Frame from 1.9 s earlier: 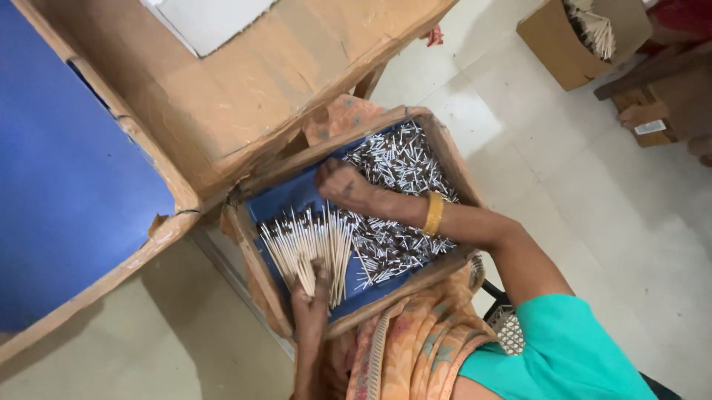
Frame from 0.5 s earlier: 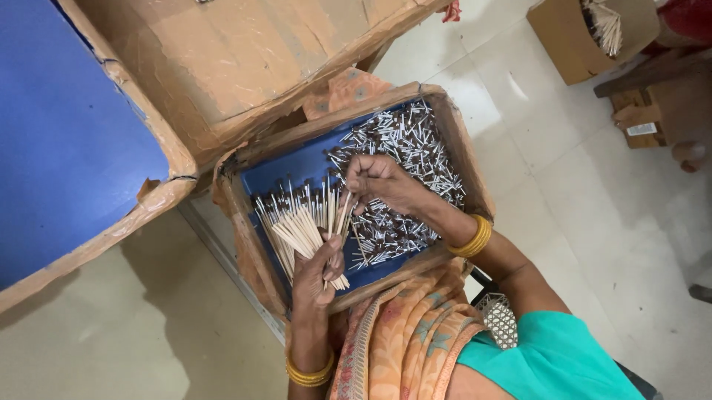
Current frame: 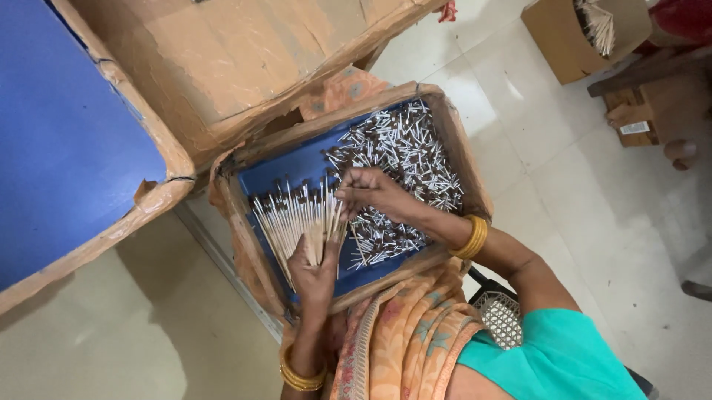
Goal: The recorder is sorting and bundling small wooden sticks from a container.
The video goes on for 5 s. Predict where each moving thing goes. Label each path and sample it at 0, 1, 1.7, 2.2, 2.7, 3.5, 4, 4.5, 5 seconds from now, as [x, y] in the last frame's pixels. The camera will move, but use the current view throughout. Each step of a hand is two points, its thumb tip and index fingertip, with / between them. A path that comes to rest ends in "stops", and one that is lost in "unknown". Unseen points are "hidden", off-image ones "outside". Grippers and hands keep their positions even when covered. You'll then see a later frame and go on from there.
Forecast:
bundle of wooden sticks: [314, 242] [297, 242] [316, 249] [284, 252] [294, 248] [289, 253] [298, 246] [309, 247] [275, 239]
left hand: [334, 244]/[330, 241] [320, 241]/[324, 230] [309, 258]/[303, 234] [304, 248]/[307, 243] [320, 244]/[320, 234] [309, 256]/[312, 251] [326, 247]/[325, 239] [308, 256]/[307, 240] [294, 239]/[298, 230]
right hand: [341, 192]/[342, 197] [339, 184]/[334, 186] [310, 198]/[314, 193] [314, 174]/[312, 169] [328, 198]/[329, 202] [321, 172]/[314, 166] [333, 194]/[334, 197] [317, 187]/[314, 180] [317, 157]/[316, 151]

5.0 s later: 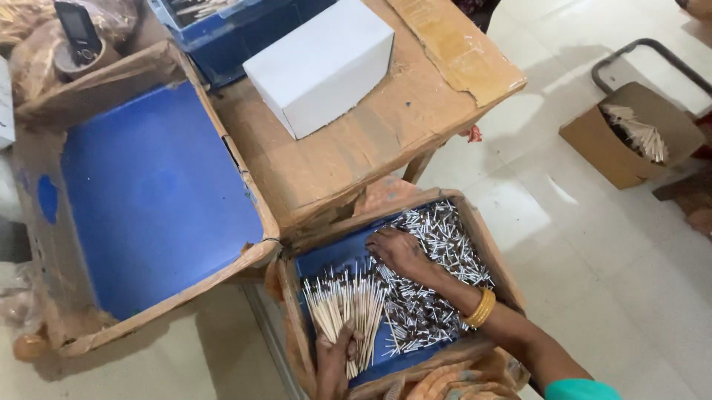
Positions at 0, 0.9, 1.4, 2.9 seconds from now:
bundle of wooden sticks: [333, 320] [352, 318] [337, 337] [352, 327]
left hand: [349, 321]/[353, 314] [378, 318]/[378, 314] [349, 346]/[352, 337] [354, 342]/[352, 317]
right hand: [371, 248]/[371, 243] [382, 279]/[384, 283] [385, 250]/[387, 246] [387, 260]/[388, 255]

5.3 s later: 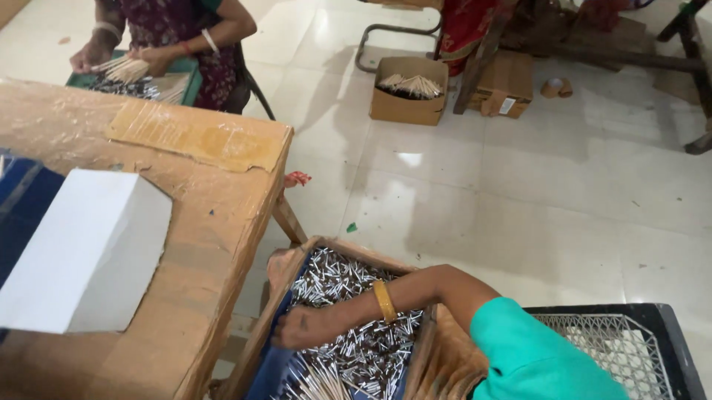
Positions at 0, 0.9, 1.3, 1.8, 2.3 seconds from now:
bundle of wooden sticks: [323, 388] outside outside outside outside
left hand: [280, 375]/[287, 369] [322, 394]/[321, 386] outside/[319, 392] outside outside
right hand: [292, 340]/[290, 335] [299, 358]/[305, 353] [304, 361]/[305, 359] [289, 337]/[269, 340] [279, 336]/[275, 332]

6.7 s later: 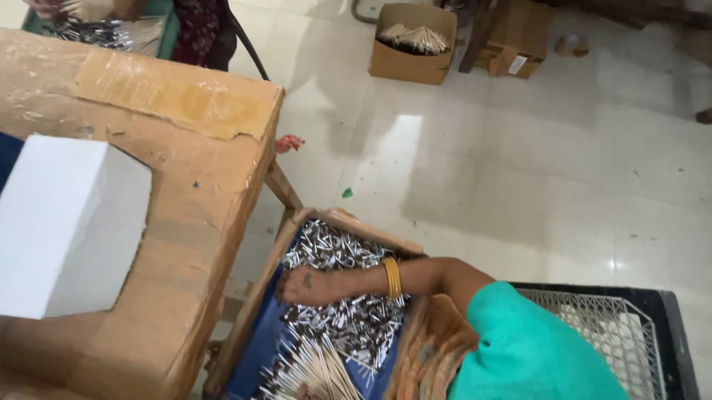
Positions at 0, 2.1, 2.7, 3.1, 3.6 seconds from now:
bundle of wooden sticks: hidden hidden hidden outside [311, 393]
right hand: [293, 307]/[289, 302] [295, 329]/[287, 326] [299, 322]/[291, 320] [300, 334]/[299, 336] [301, 321]/[305, 323]

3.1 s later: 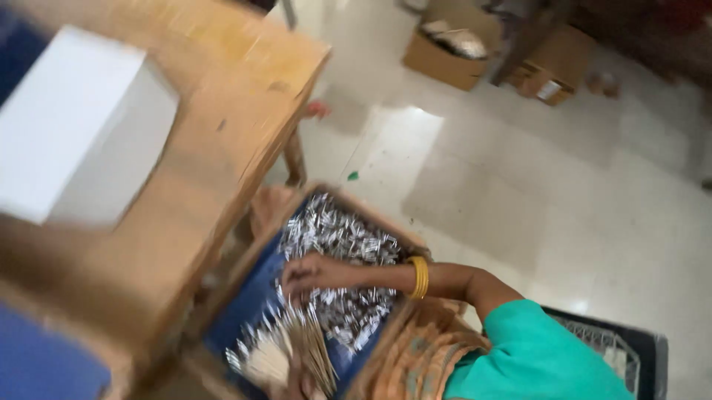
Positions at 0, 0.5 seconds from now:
bundle of wooden sticks: [273, 362] [287, 350]
left hand: [299, 360]/[309, 361] [306, 340]/[312, 325]
right hand: [289, 291]/[286, 293] [295, 278]/[298, 281]

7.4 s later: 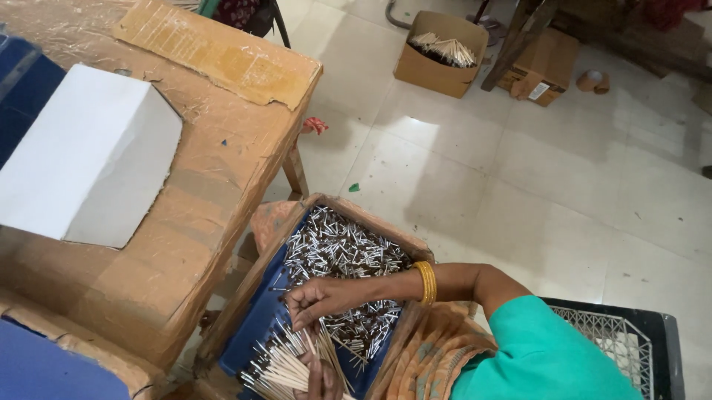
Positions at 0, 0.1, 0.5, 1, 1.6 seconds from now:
bundle of wooden sticks: [289, 371] [291, 376] [300, 371] [313, 375] [294, 369]
left hand: [320, 358]/[316, 346] [319, 356]/[316, 347] [327, 366]/[324, 354] [319, 380]/[304, 364] [313, 360]/[309, 348]
right hand: [299, 324]/[300, 326] [300, 324]/[302, 327] [315, 327]/[315, 329] [303, 296]/[296, 297] [292, 300]/[292, 301]

